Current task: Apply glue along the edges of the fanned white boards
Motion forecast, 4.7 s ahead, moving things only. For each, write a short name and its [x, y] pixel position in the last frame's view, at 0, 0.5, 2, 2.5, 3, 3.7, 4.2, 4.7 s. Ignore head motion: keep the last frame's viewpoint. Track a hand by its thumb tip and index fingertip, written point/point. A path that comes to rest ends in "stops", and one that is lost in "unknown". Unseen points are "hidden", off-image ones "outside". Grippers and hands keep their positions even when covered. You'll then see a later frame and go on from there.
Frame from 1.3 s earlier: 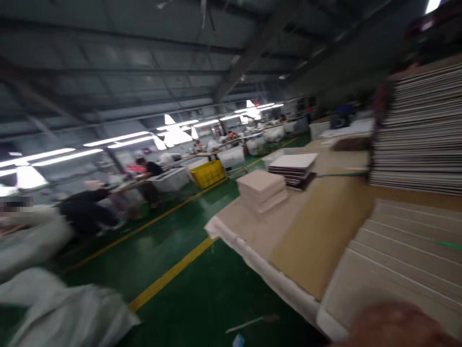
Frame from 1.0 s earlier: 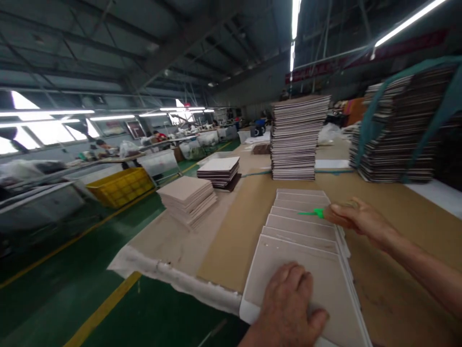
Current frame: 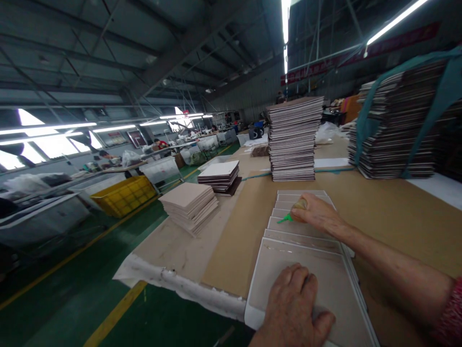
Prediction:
amber glue bottle with green nozzle: [299, 211] [305, 210] [344, 212] [369, 213] [336, 207] [293, 200] [315, 202] [336, 206]
right hand: [293, 209]/[301, 208] [299, 209]/[307, 206] [334, 205]/[340, 208] [360, 200]/[371, 198] unknown

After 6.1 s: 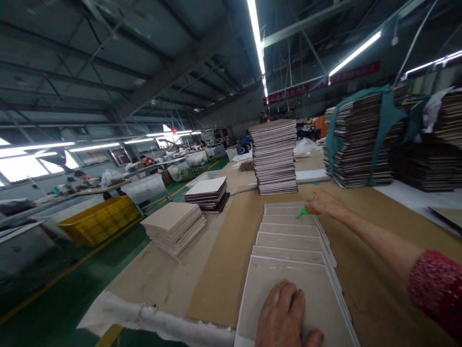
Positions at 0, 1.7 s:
amber glue bottle with green nozzle: [311, 206] [283, 205]
left hand: [319, 346]/[303, 294] [305, 315]/[304, 292]
right hand: [306, 201]/[311, 199] [281, 199]/[286, 199]

